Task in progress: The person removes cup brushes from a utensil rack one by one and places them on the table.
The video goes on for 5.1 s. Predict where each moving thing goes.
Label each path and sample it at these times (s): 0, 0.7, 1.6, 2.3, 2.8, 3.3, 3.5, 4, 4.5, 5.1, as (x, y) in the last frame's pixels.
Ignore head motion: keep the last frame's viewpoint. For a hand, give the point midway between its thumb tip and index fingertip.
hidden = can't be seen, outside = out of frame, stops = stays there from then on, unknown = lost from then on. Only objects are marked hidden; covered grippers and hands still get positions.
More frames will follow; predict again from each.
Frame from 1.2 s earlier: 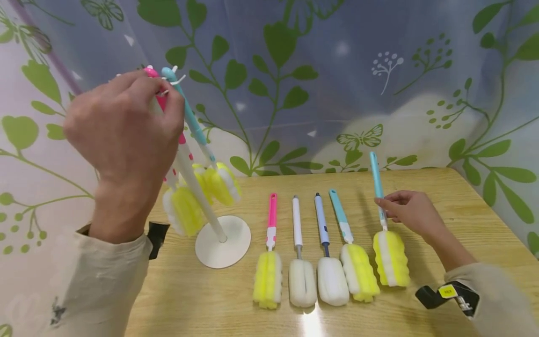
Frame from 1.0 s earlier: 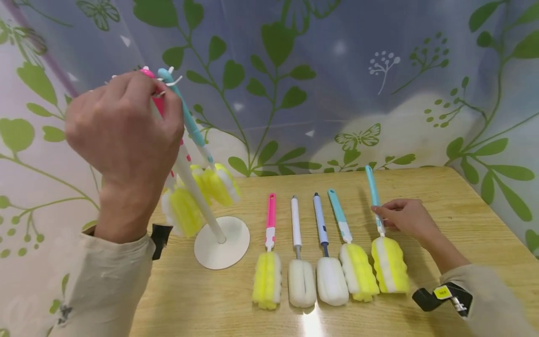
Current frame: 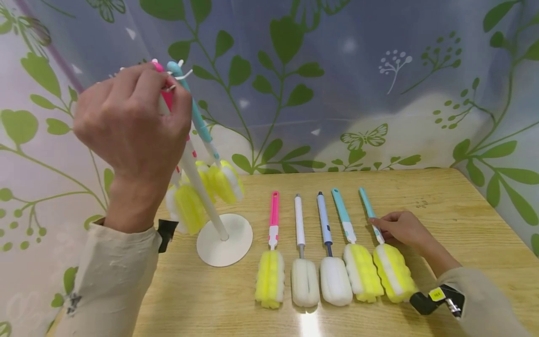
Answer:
teal-handled yellow sponge brush: (206, 139) (206, 139) (206, 139) (211, 145) (210, 154) (204, 156) (204, 156) (205, 157) (203, 154) (236, 142)
pink-handled yellow sponge brush: (192, 148) (192, 148) (192, 148) (194, 145) (181, 137) stops
pink-handled yellow sponge brush: (177, 174) (177, 174) (177, 174) (169, 157) (183, 181) (180, 185) stops
left hand: (164, 86) (166, 86) (167, 90) (163, 89) (150, 89) (142, 93) (148, 97) (156, 93) (150, 97) (157, 87)
right hand: (368, 222) (367, 223) (376, 214) (359, 191) (307, 183) (260, 166) (237, 155) (207, 156) (205, 154) (231, 145)

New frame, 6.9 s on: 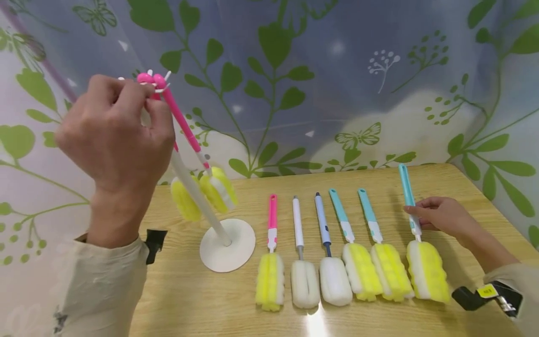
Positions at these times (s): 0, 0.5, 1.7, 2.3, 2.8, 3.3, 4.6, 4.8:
teal-handled yellow sponge brush: (416, 232) (404, 238) stops
pink-handled yellow sponge brush: (198, 150) (198, 150) (198, 150) (198, 150) (196, 155) (196, 165) stops
pink-handled yellow sponge brush: (176, 149) (176, 149) (176, 149) (176, 149) (177, 151) (202, 151) (201, 142) (201, 142)
left hand: (147, 104) (147, 103) (146, 100) (147, 102) (141, 97) (138, 96) (153, 103) (154, 101)
right hand: (402, 208) (391, 216) (390, 220) (401, 214) (390, 201) (356, 192) (200, 163) (197, 159)

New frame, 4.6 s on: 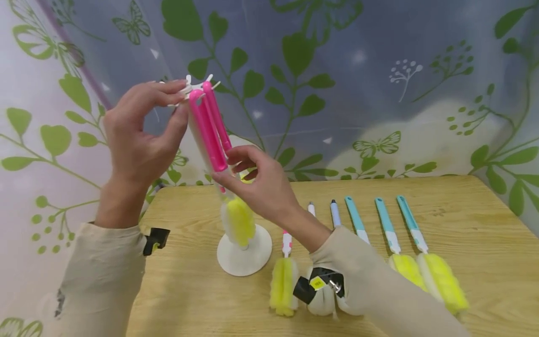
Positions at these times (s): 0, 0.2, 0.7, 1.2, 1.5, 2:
pink-handled yellow sponge brush: (221, 168) (220, 168) (222, 166) (229, 159) (268, 150) hidden
right hand: (224, 165) (221, 161) (221, 161) (229, 156) (266, 148) unknown

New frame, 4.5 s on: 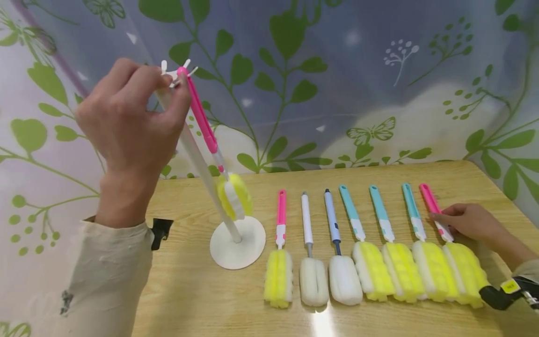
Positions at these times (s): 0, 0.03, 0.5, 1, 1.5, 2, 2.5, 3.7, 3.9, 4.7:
pink-handled yellow sponge brush: (214, 151) (214, 151) (214, 151) (214, 151) (214, 151) (214, 151) (214, 151) (209, 151) (209, 150) (239, 135)
right hand: (429, 216) (429, 216) (430, 216) (433, 216) (437, 205) (387, 189) (316, 179) (213, 149) (211, 150) (240, 137)

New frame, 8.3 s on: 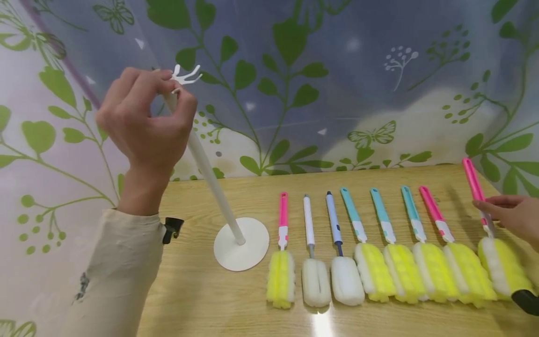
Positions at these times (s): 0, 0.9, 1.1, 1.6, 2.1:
pink-handled yellow sponge brush: (488, 225) (479, 235) stops
right hand: (473, 200) (457, 211) stops

